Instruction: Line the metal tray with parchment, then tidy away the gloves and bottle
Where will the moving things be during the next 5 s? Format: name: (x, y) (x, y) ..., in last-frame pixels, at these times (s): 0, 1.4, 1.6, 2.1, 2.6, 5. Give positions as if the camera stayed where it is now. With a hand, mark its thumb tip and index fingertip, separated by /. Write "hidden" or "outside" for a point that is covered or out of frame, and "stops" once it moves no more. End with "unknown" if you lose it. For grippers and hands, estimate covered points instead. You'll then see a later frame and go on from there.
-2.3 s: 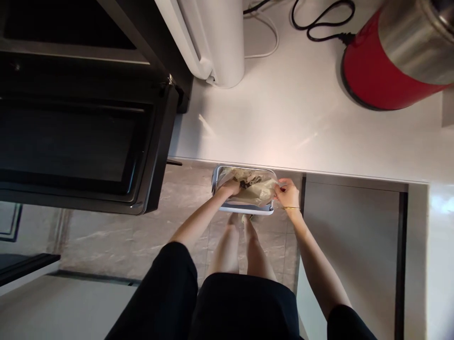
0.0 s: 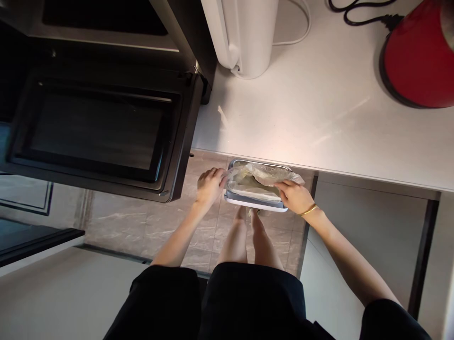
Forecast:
left hand: (227, 178)/(228, 173) (234, 169)/(237, 165) (232, 174)/(234, 171) (230, 170)/(231, 166) (239, 174)/(238, 167) (252, 191)/(248, 189)
right hand: (279, 193)/(271, 187) (267, 174)/(264, 169) (272, 186)/(270, 171) (280, 179)/(285, 177) (289, 179)/(289, 175) unknown

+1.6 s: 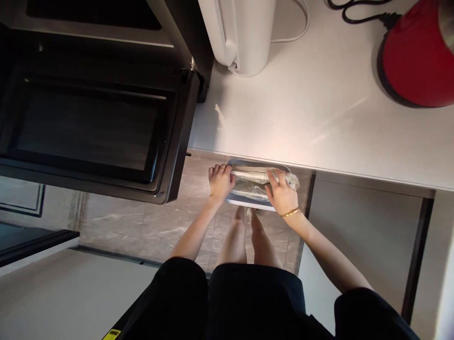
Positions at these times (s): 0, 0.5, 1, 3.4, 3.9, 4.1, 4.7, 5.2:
left hand: (230, 173)/(233, 171) (229, 169)/(229, 166) (237, 173)/(237, 166) (251, 191)/(247, 188) (251, 184)/(253, 185) (243, 180)/(246, 182) (223, 174)/(226, 173) (223, 186)/(229, 184)
right hand: (271, 186)/(269, 171) (278, 179)/(283, 176) (288, 178)/(288, 175) unknown

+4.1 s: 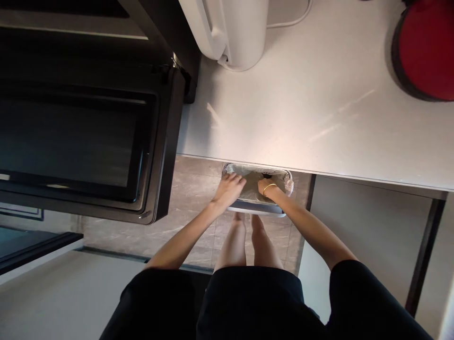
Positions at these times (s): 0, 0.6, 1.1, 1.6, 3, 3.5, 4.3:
left hand: (240, 185)/(244, 186) (219, 178)/(222, 177) (219, 192)/(226, 189) (220, 189)/(224, 189) (227, 190)/(224, 186) (224, 189)/(222, 184) (221, 193)/(226, 189)
right hand: (259, 189)/(260, 188) (244, 201)/(240, 198) (261, 215)/(257, 207) (272, 200)/(275, 201) (286, 197)/(284, 195) (268, 197)/(264, 191) (235, 193)/(235, 190)

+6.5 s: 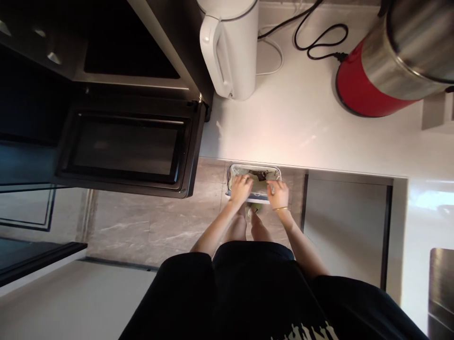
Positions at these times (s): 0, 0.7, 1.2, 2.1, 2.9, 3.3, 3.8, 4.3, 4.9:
left hand: (252, 184)/(254, 182) (275, 192)/(273, 195) (277, 193)/(274, 191) (250, 180)/(255, 176) (241, 182)/(244, 181) (246, 193)/(244, 185) (247, 193)/(248, 189) (237, 181)/(240, 179) (243, 184)/(247, 181)
right hand: (266, 186)/(264, 182) (280, 191)/(276, 187) (278, 192)/(276, 190) (271, 189)/(267, 187) (261, 189)/(262, 187) (263, 188)/(261, 187) (265, 193)/(265, 195) (274, 184)/(271, 178) (271, 187)/(269, 176)

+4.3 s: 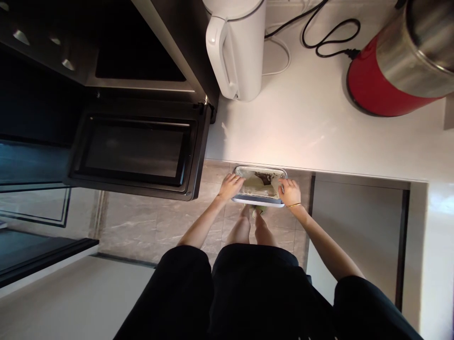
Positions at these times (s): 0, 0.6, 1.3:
left hand: (243, 183)/(245, 180) (248, 185)/(252, 183) (231, 199)/(229, 186)
right hand: (280, 186)/(278, 180) (277, 190)/(276, 178) (283, 204)/(287, 195)

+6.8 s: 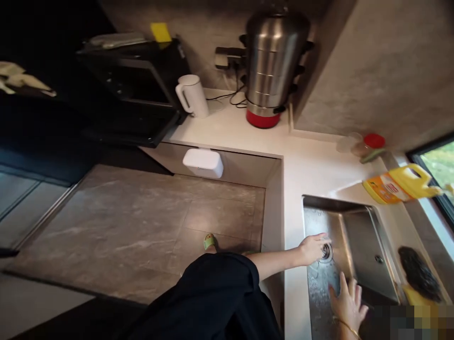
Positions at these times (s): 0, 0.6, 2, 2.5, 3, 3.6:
left hand: (329, 250)/(325, 258) (117, 223)/(122, 213) outside unknown
right hand: (333, 277)/(335, 268) (130, 213)/(142, 200) outside outside outside unknown

